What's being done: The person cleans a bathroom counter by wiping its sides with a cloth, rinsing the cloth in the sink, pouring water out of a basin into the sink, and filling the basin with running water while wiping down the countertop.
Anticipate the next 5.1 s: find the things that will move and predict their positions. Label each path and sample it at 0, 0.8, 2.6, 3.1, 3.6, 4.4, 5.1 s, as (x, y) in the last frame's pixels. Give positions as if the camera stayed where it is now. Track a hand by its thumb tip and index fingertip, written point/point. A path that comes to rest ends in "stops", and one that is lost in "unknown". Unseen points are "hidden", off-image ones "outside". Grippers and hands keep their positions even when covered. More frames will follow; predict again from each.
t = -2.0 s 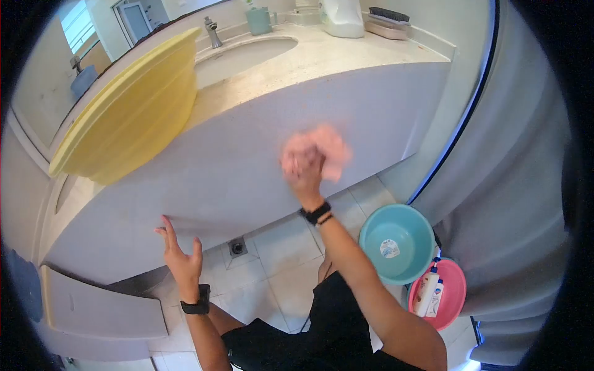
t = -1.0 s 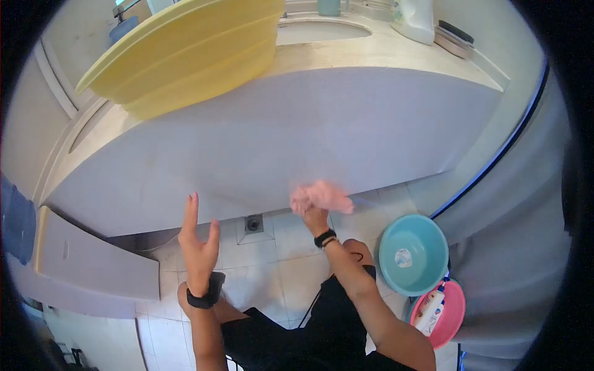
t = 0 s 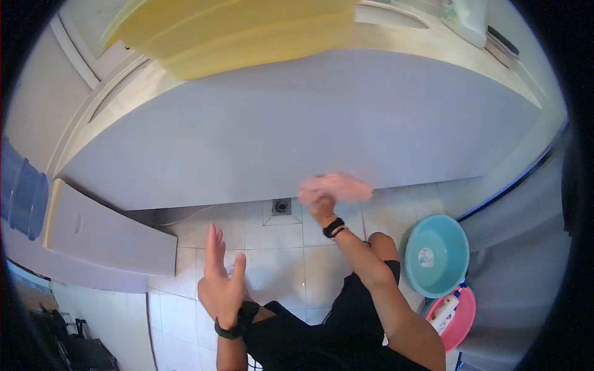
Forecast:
pink cloth: (334, 187) (377, 190) (464, 129) (198, 143) (255, 109) (231, 169) (61, 141)
left hand: (240, 255)/(210, 226) (283, 251)/(262, 217) (257, 246)/(216, 221) (227, 271)/(187, 251) (255, 272)/(218, 247) (229, 275)/(197, 250) (32, 169)/(38, 159)
right hand: (324, 184)/(320, 185) (352, 197)/(353, 190) (433, 127)/(439, 116) (171, 155)/(165, 142) (224, 125)/(228, 128) (218, 185)/(209, 172) (54, 125)/(63, 131)

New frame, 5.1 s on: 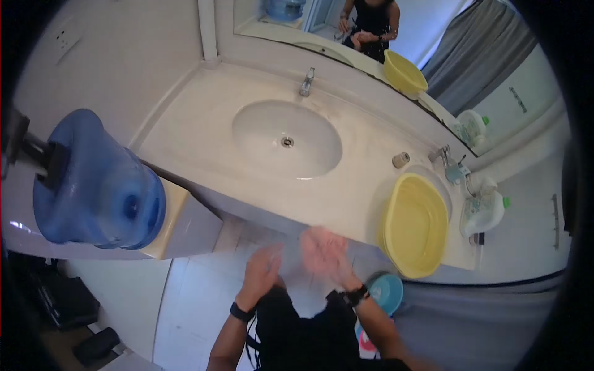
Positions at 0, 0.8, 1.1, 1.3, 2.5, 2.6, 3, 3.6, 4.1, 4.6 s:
pink cloth: (322, 249) (302, 142) (291, 134) (291, 134) (290, 129) (293, 118) (297, 107) (289, 130) (289, 142) (290, 138)
left hand: (279, 258)/(280, 245) (281, 135)/(278, 133) (263, 133)/(260, 125) (271, 132)/(270, 126) (279, 131)/(277, 131) (283, 120)/(281, 120) (287, 117)/(287, 114) (270, 137)/(267, 135) (274, 140)/(263, 138) (274, 140)/(265, 135)
right hand: (329, 245)/(317, 236) (323, 138)/(317, 141) (317, 76)/(321, 75) (308, 72)/(312, 70) (302, 146)/(302, 142) (306, 136)/(303, 130) (299, 130)/(302, 121) (307, 153)/(303, 150) (300, 154)/(307, 157) (295, 149)/(302, 152)

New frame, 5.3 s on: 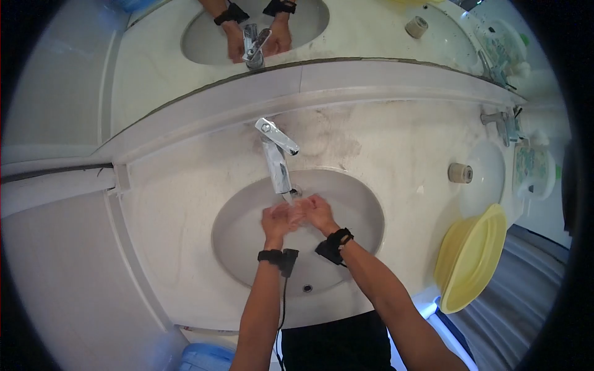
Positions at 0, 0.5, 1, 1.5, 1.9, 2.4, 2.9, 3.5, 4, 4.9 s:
pink cloth: (296, 211) (292, 213) (301, 239) (296, 220) (302, 213) (296, 209) (298, 203) (292, 208) (296, 212) (297, 223)
left hand: (283, 208)/(277, 201) (276, 215)/(268, 206) (285, 255)/(290, 238) (260, 246)/(256, 242) (281, 222)/(272, 215) (277, 208)/(266, 213) (274, 210)/(263, 209) (273, 213)/(273, 207) (281, 230)/(282, 213) (276, 252)/(273, 236)
right hand: (298, 203)/(302, 199) (310, 220)/(311, 207) (330, 254)/(327, 244) (338, 234)/(339, 225) (326, 205)/(334, 196) (301, 207)/(308, 196) (309, 201)/(319, 193) (307, 207)/(304, 200) (320, 226)/(316, 222) (335, 241)/(333, 235)

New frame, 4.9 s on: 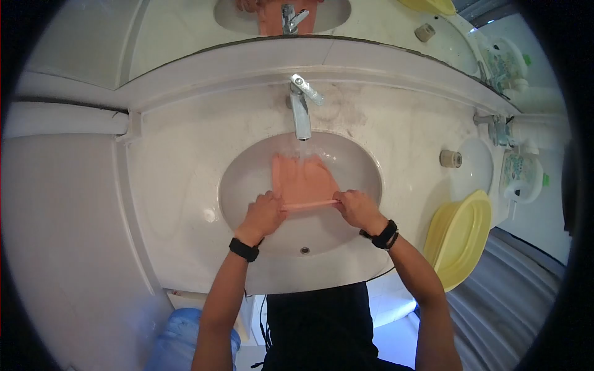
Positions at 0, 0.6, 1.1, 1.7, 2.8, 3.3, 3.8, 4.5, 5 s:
pink cloth: (303, 183) (296, 176) (298, 171) (299, 158) (301, 163) (301, 177) (295, 174) (299, 177) (287, 166)
left hand: (281, 207)/(280, 192) (283, 174)/(277, 177) (279, 167)/(275, 173) (284, 183)/(270, 163) (297, 162)/(299, 158) (279, 175)/(281, 171) (288, 193)/(285, 180) (288, 170)/(295, 172) (282, 165)/(285, 174)
right hand: (338, 201)/(336, 195) (308, 168)/(315, 162) (308, 169)/(310, 163) (309, 168)/(306, 160) (297, 158)/(287, 157) (318, 168)/(320, 170) (303, 190)/(305, 180) (294, 177)/(294, 171) (286, 159)/(294, 156)

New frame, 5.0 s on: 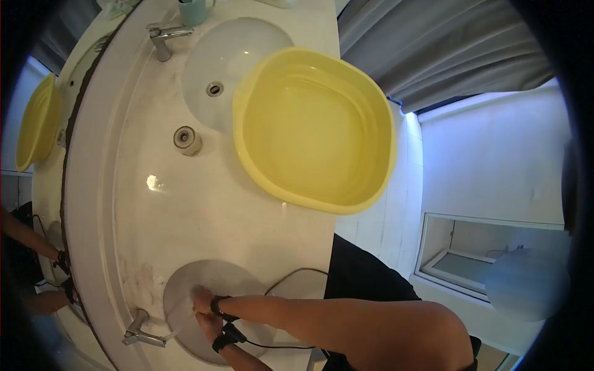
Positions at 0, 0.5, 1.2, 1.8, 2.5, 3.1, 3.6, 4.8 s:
pink cloth: (199, 299) (198, 300) (192, 305) (216, 348) (217, 354) (217, 366) (221, 350) outside
left hand: (196, 306)/(207, 298) (192, 296)/(199, 290) (187, 306)/(192, 304) (208, 341)/(212, 344) (208, 357)/(206, 352) outside/(207, 370) (227, 351)/(213, 347) outside
right hand: (191, 301)/(192, 287) (219, 312)/(219, 300) (187, 301)/(193, 302) (203, 294)/(200, 289) (155, 347)/(143, 340) (226, 370)/(220, 367) (242, 359)/(236, 356) (249, 304)/(238, 295)

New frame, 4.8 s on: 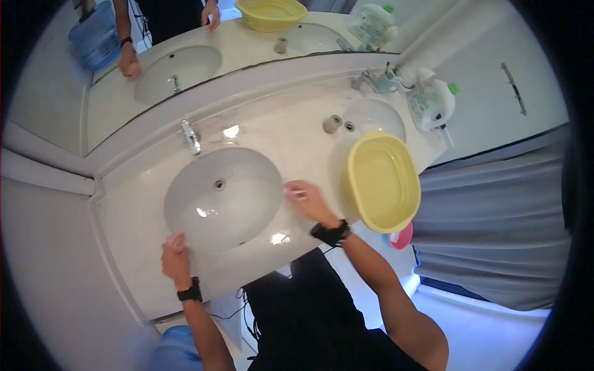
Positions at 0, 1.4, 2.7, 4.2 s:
pink cloth: (175, 243) (186, 287) (177, 282) (168, 274)
yellow plastic basin: (382, 182) (333, 188) (268, 185) (246, 188)
left hand: (182, 242)/(182, 237) (194, 280)/(189, 288) (188, 278)/(178, 281) (192, 162)/(186, 147)
right hand: (290, 195)/(289, 187) (376, 221)/(378, 202) (303, 183)/(308, 167) (281, 183)/(285, 174)

